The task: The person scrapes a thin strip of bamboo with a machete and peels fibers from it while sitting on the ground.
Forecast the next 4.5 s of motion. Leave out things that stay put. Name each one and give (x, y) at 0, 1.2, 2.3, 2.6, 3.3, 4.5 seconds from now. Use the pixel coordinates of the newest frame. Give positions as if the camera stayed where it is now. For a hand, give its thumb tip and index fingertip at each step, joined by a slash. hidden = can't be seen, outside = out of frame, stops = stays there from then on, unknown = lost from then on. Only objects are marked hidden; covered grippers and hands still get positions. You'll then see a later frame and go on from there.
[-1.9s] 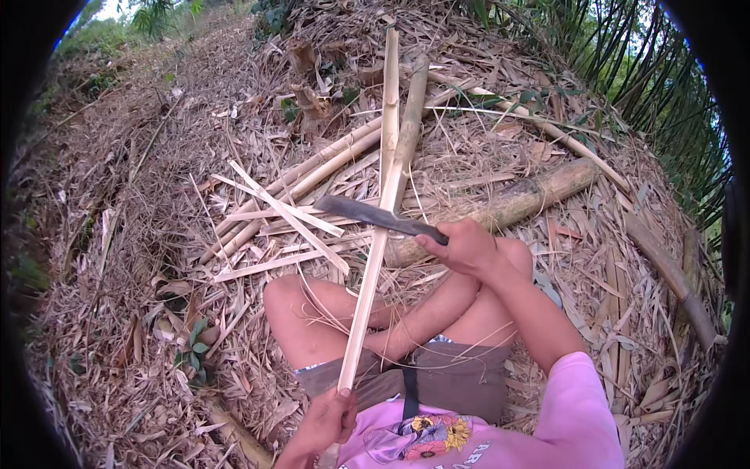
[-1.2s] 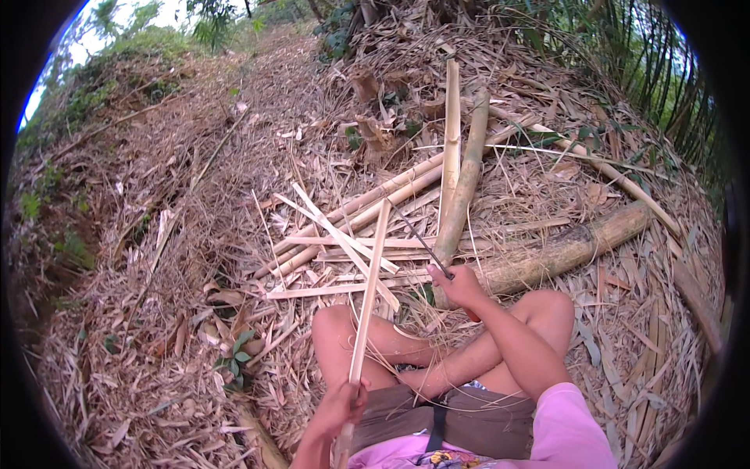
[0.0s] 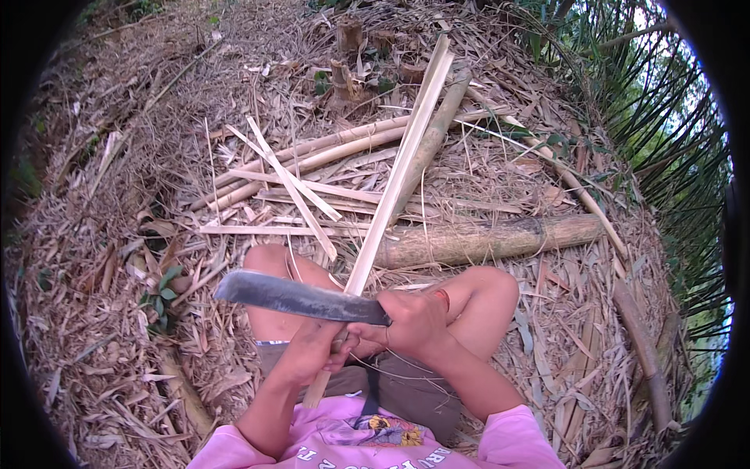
machete with red handle: (334, 306) (334, 327) (370, 272) (375, 259) (361, 264) (394, 212)
long thin bamboo strip: (367, 252) (366, 273) (353, 296) (355, 303) (352, 290) (343, 269)
left hand: (343, 311)/(353, 327) (350, 336)/(357, 356) (333, 358)/(340, 375) (332, 365)/(336, 387) (328, 368)/(325, 388) (296, 374)/(295, 391)
right hand: (355, 324)/(381, 303) (359, 345)/(404, 331) (384, 299)/(421, 297) (385, 297)/(419, 296) (381, 286)/(415, 287) (402, 224)/(419, 241)

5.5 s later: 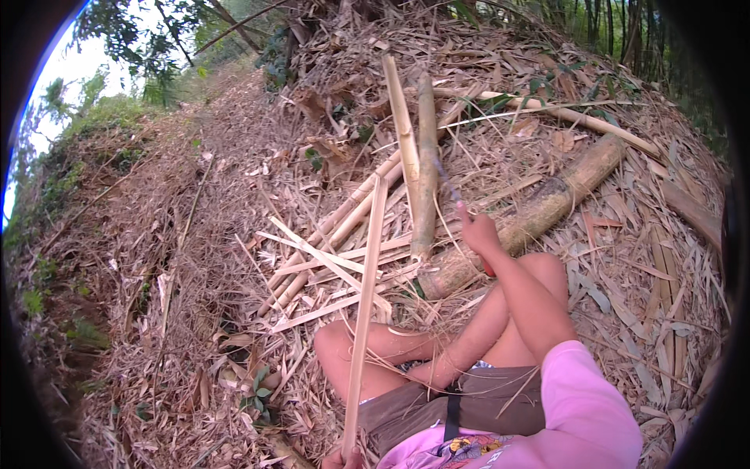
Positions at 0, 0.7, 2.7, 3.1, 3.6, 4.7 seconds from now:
machete with red handle: (458, 205) (458, 213) (487, 211) (491, 214) (490, 221) (439, 274)
long thin bamboo strip: (364, 317) (408, 303) (427, 336) (423, 333) (391, 336) (282, 349)
left hand: (354, 448)/(360, 462) (370, 408)/(376, 422) (393, 435)/(388, 441) (391, 431)/(386, 440) (391, 406)/(407, 414) (305, 344)/(311, 330)
right hand: (457, 205)/(468, 230) (453, 212)/(440, 238) (470, 210)/(470, 211) (476, 210)/(476, 212) (477, 204)/(466, 224) (410, 323)/(433, 322)

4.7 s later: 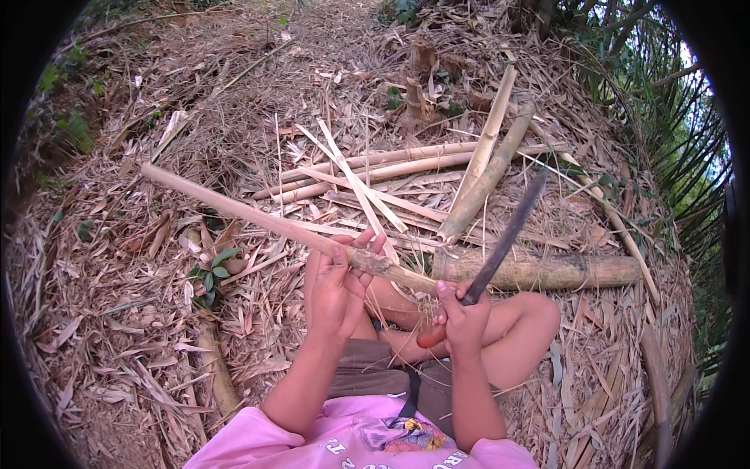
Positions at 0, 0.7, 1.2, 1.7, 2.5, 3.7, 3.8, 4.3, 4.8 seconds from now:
machete with red handle: (492, 260) (533, 247) (406, 302) (395, 311) (423, 268) (433, 245) (428, 263) (440, 249) (418, 264)
long thin bamboo strip: (307, 237) (371, 336) (397, 320) (412, 310) (416, 312) (423, 295) (420, 296) (423, 304) (414, 302)
left hand: (339, 245)/(352, 236) (350, 356)/(333, 369) (399, 333)/(406, 334) (400, 339)/(394, 343) (405, 339)/(401, 349) (409, 323)/(405, 335) (409, 322)/(406, 333) (415, 322)/(416, 336) (404, 319)/(410, 338)
right hand: (442, 285)/(459, 297) (486, 275)/(496, 278) (438, 327)/(447, 317) (440, 307)/(446, 304) (448, 308)/(450, 306) (458, 281)/(463, 283) (456, 289)/(457, 289) (471, 276)/(474, 277) (445, 293)/(448, 294)

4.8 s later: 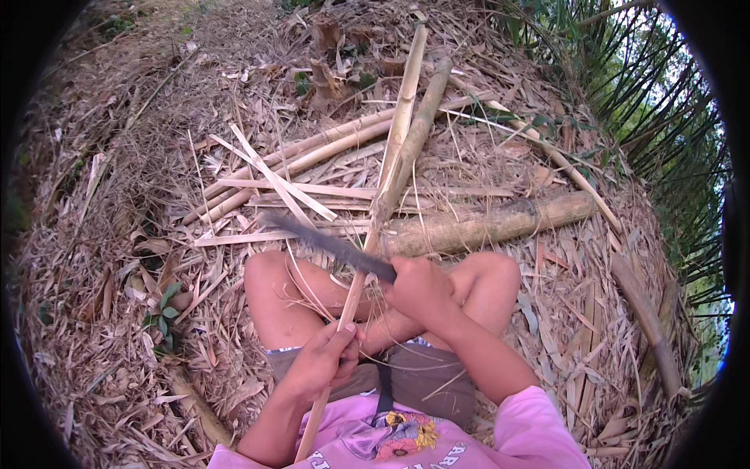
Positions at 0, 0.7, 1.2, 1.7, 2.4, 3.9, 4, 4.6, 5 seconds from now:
machete with red handle: (349, 254) (368, 240) (343, 287) (449, 185) (375, 233) (364, 252) (374, 248) (378, 236) (399, 204)
long thin bamboo strip: (353, 299) (360, 296) (347, 305) (350, 278) (365, 288) (359, 292) (356, 294) (361, 292) (366, 293)
left hand: (347, 320)/(360, 338) (353, 333)/(359, 348) (353, 320)/(360, 338) (343, 310)/(356, 328) (357, 335)/(359, 353) (351, 333)/(359, 350) (351, 331)/(358, 347) (354, 329)/(361, 343) (347, 339)/(349, 363)
right hand: (386, 278)/(390, 277) (407, 267)/(411, 265) (403, 272)/(404, 271) (469, 220)/(476, 225) (415, 240)/(417, 244) (412, 271)/(411, 263) (411, 269)/(410, 262) (406, 269)/(407, 267) (422, 246)/(424, 245)

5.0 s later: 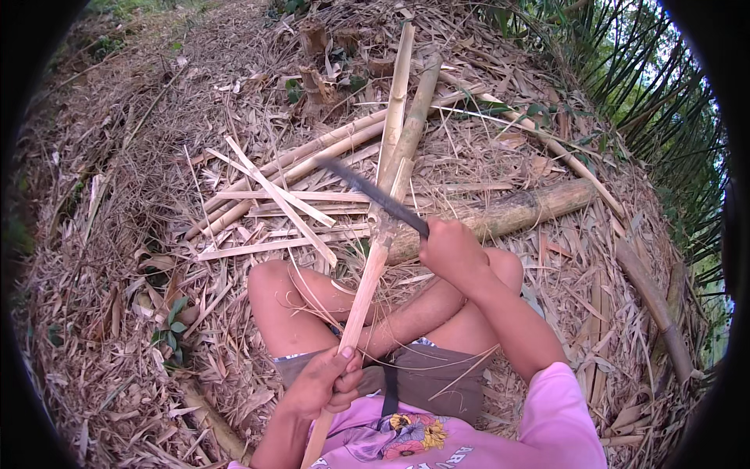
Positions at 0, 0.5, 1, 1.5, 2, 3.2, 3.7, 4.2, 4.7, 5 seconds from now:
machete with red handle: (393, 208) (372, 252) (369, 263) (356, 290) (362, 295) (375, 253) (383, 243) (376, 253) (371, 272) (388, 253)
long thin bamboo strip: (363, 300) (356, 302) (351, 297) (359, 312) (359, 316) (365, 307) (357, 303) (362, 308) (365, 303) (361, 308)
left hand: (348, 346)/(351, 370) (339, 343)/(340, 372) (337, 337)/(340, 366) (347, 350)/(349, 379) (344, 351)/(345, 381) (371, 394)/(359, 381) (361, 400)/(350, 383) (366, 402)/(352, 386) (365, 399)/(353, 380) (362, 397)/(349, 374)
right hand: (418, 248)/(420, 247) (413, 255)/(418, 257) (418, 261)/(417, 256) (408, 266)/(409, 264) (411, 283)/(414, 280) (414, 275)/(416, 270) (412, 282)/(413, 274) (411, 287)/(415, 281) (423, 277)/(426, 273) (417, 265)/(423, 263)

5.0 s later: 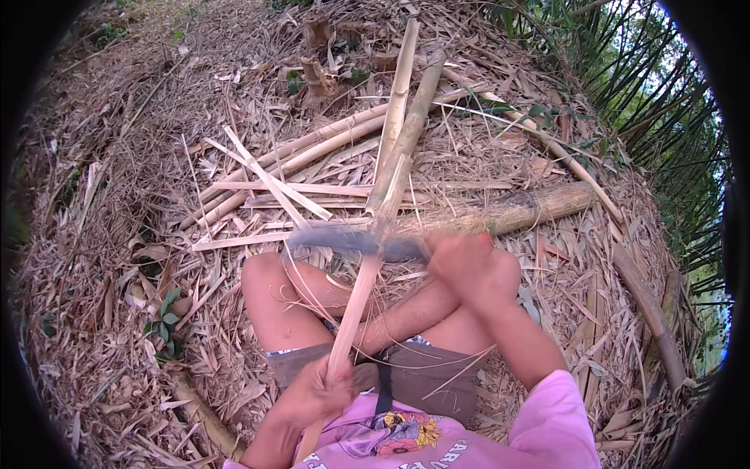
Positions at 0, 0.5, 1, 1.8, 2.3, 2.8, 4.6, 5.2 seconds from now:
machete with red handle: (387, 246) (436, 189) (415, 179) (399, 209) (346, 290) (367, 258) (378, 225) (346, 239)
long thin bamboo strip: (357, 301) (372, 300) (333, 278) (350, 294) (343, 307) (357, 306) (339, 301) (339, 310)
left hand: (356, 393)/(344, 369) (364, 392)/(344, 378) (307, 323)/(323, 355) (345, 296)/(362, 319) (345, 317)/(355, 332) (358, 319)/(373, 327) (329, 333)/(333, 339) (330, 341)/(334, 345)
right hand: (415, 260)/(422, 258) (460, 219)/(463, 220) (408, 210)/(409, 225) (373, 248)/(375, 256) (360, 302)/(400, 288) (381, 283)/(421, 271) (408, 281)/(425, 295) (396, 302)/(412, 301)

